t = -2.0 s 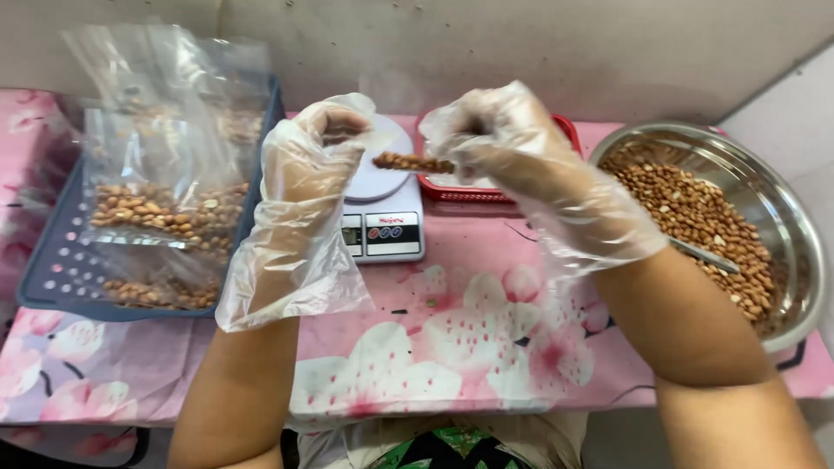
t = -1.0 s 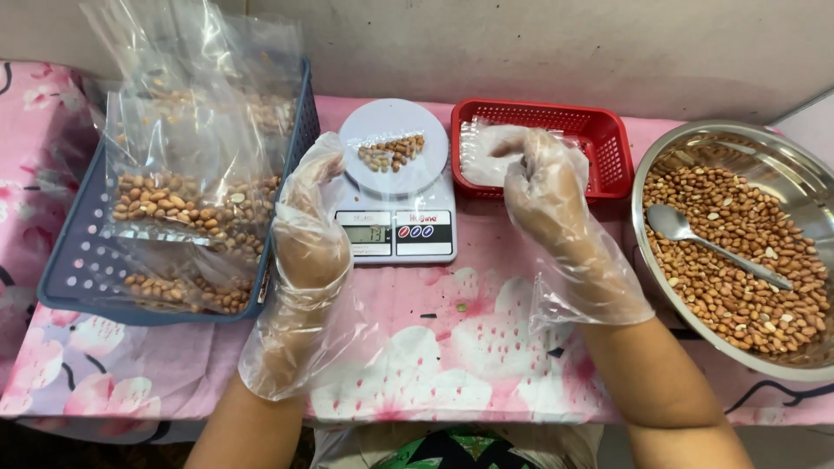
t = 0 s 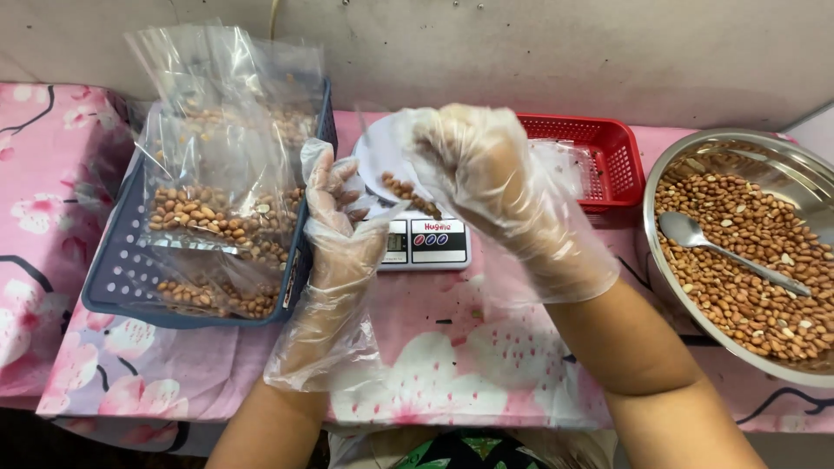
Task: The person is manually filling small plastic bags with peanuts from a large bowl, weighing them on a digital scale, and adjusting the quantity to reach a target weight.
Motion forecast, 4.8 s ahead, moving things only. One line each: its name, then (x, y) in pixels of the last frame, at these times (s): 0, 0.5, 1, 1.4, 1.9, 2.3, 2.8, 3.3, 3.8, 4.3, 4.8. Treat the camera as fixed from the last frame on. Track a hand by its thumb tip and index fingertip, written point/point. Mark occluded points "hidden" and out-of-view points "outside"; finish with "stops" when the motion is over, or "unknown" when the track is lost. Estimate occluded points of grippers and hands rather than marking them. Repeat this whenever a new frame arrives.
small clear plastic bag of peanuts: (404, 185) (383, 200) (376, 193) (532, 228) (656, 188) (610, 202) (614, 206) (634, 224) (674, 239) (698, 250) (731, 235)
metal spoon: (727, 253) (727, 253) (727, 253) (727, 253) (722, 252) (719, 252) (739, 252) (814, 233) outside outside outside
left hand: (392, 213)/(316, 152) (360, 174)/(356, 193) (332, 189)/(340, 174) (523, 200)/(512, 189) (649, 183)/(647, 170) (588, 171)/(600, 170) (581, 172)/(597, 173) (609, 190)/(625, 189) (646, 184)/(617, 207) (684, 172)/(677, 202) (689, 185)/(698, 213)
right hand: (431, 151)/(418, 171) (442, 217)/(407, 196) (427, 262)/(417, 224) (585, 242)/(624, 185) (721, 174)/(723, 171) (745, 257)/(742, 253) (758, 257)/(755, 271) outside/(828, 234) outside outside outside

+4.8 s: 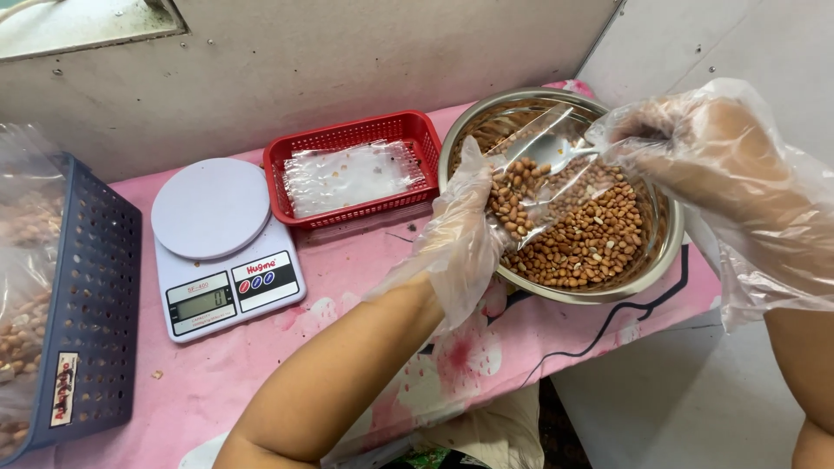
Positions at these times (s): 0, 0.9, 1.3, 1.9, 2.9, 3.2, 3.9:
small clear plastic bag of peanuts: (524, 190) (432, 176) (374, 169) (193, 191) (170, 217) (170, 217) (171, 242)
metal spoon: (580, 151) (533, 215) (462, 231) stops
left hand: (467, 158)/(503, 176) (394, 156)/(401, 149) (346, 143)/(356, 134) (170, 203)/(169, 179) (128, 294)/(131, 246) (137, 295)/(121, 249) (241, 270)/(171, 242)
right hand: (612, 160)/(603, 163) (543, 202)/(545, 193) (401, 160)/(409, 155) (210, 190)/(201, 185) (281, 163)/(240, 144) (275, 205)/(239, 189) (196, 193)/(189, 198)

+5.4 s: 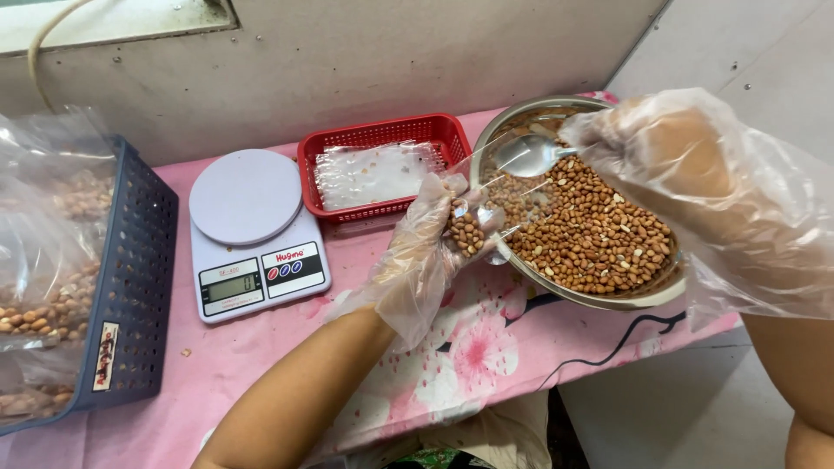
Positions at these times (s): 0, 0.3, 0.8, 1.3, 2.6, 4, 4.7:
small clear plastic bag of peanuts: (485, 219) (464, 223) (457, 224) (419, 194) (224, 196) (175, 203) (343, 209)
metal spoon: (558, 152) (495, 199) (522, 191) (562, 211) (572, 222) stops
left hand: (433, 175)/(465, 184) (429, 179)/(453, 185) (428, 195)/(443, 188) (386, 172)/(399, 173) (205, 211)/(186, 170) (138, 274)/(129, 217) (345, 216)/(353, 191)
right hand: (582, 145)/(607, 136) (518, 191)/(543, 208) (546, 191)/(531, 186) (566, 208)/(569, 200) (262, 207)/(254, 204) (294, 240)/(271, 211) (362, 167)/(359, 179)

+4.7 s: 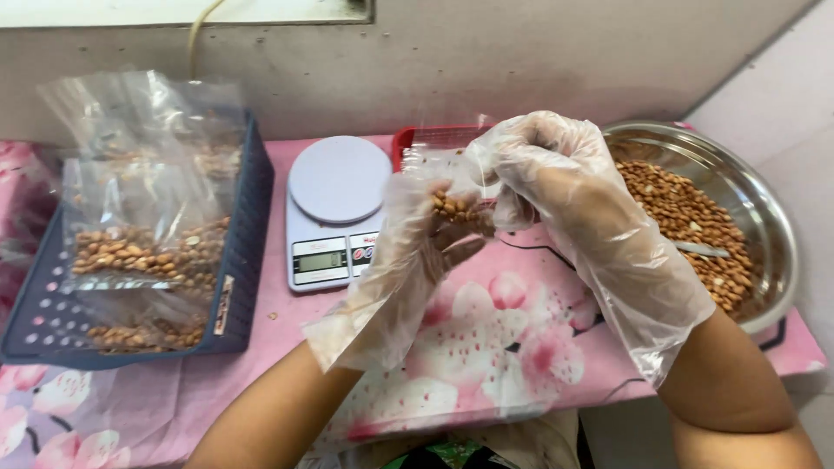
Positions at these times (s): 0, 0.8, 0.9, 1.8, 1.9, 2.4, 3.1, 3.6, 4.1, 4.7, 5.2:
small clear plastic bag of peanuts: (456, 195) (553, 219) (554, 221) (545, 229) (544, 229) (545, 230) (537, 222) (480, 181) (325, 166) (336, 175) (331, 182)
metal spoon: (691, 248) (659, 214) (674, 199) (582, 223) (588, 221) (588, 222) (662, 231) (663, 240) (664, 247) stops
left hand: (441, 204)/(444, 183) (527, 197)/(534, 203) (525, 192)/(538, 206) (534, 206)/(530, 223) (537, 205)/(529, 218) (539, 212)/(534, 218) (512, 196)/(526, 195) (458, 166)/(474, 174) (316, 184)/(289, 143) (317, 188)/(318, 184) (302, 271)/(282, 206)
right hand: (493, 157)/(489, 167) (692, 196)/(695, 225) (716, 185)/(723, 216) (617, 209)/(642, 219) (629, 213)/(625, 215) (625, 213)/(616, 223) (688, 232)/(687, 229) (533, 217)/(550, 159) (343, 152)/(339, 151) (377, 176)/(369, 171) (394, 206)/(383, 188)

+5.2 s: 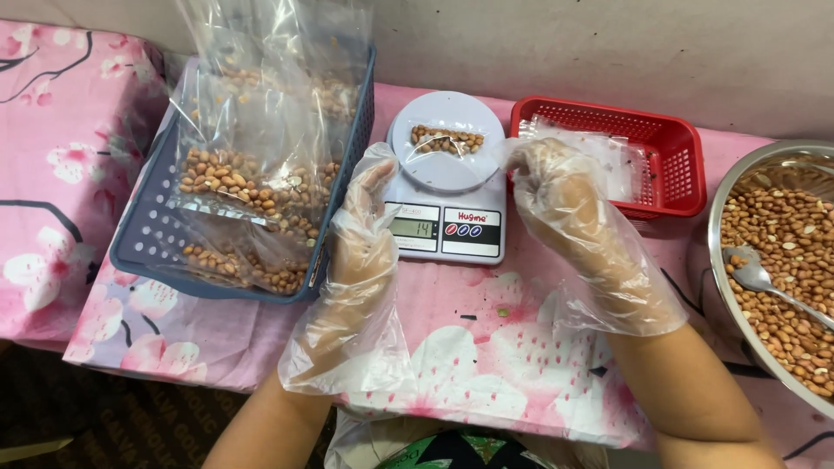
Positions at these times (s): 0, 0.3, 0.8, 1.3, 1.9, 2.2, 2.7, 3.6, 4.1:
small clear plastic bag of peanuts: (446, 145) (446, 145) (446, 145) (446, 145) (582, 280) (575, 280) (569, 275) (568, 285) (573, 288)
metal spoon: (784, 294) (784, 294) (784, 294) (784, 294) (784, 294) (784, 294) (751, 286) (774, 286) (790, 288)
left hand: (393, 236)/(388, 164) (399, 217)/(379, 166) (374, 278)/(374, 155) (391, 275)/(374, 166) (525, 285)/(533, 256) (570, 258)/(591, 268) (557, 262)/(574, 258) (555, 272)/(575, 279) (557, 272)/(579, 278)
right hand: (505, 188)/(498, 165) (504, 190)/(495, 158) (475, 243)/(471, 170) (470, 192)/(470, 182) (653, 225)/(678, 270) (780, 303)/(754, 277) (815, 316)/(813, 331) outside outside

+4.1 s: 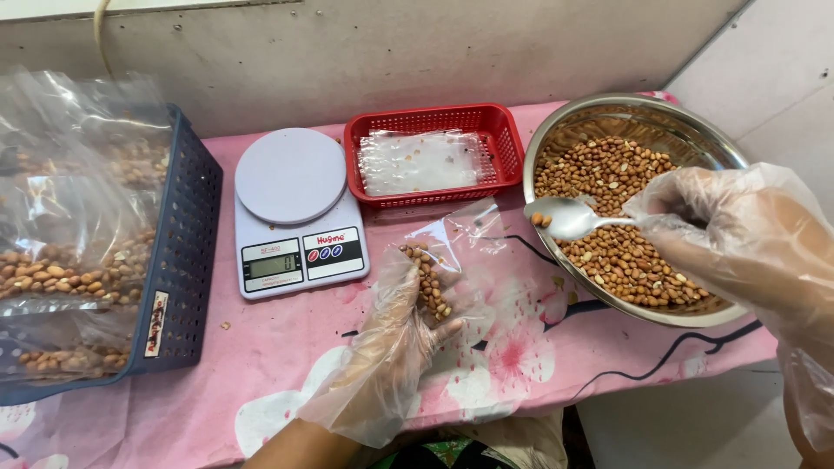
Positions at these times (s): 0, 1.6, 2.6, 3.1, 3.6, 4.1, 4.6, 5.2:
small clear plastic bag of peanuts: (437, 274) (454, 284) (449, 273) (416, 275) (330, 214) (272, 149) (282, 177) (282, 177)
metal spoon: (605, 220) (577, 254) (530, 247) (609, 233) stops
left hand: (413, 264)/(439, 264) (434, 281)/(453, 279) (420, 262)/(444, 258) (384, 241)/(407, 247) (296, 206)/(326, 187) (270, 153)/(266, 138) (258, 212)/(262, 197) (216, 248)/(175, 190)
right hand: (659, 226)/(638, 236) (631, 256)/(646, 270) (576, 242)/(576, 225) (644, 233)/(658, 245) (351, 224)/(356, 213) (292, 151)/(282, 160) (366, 169)/(331, 172) (364, 183)/(333, 167)

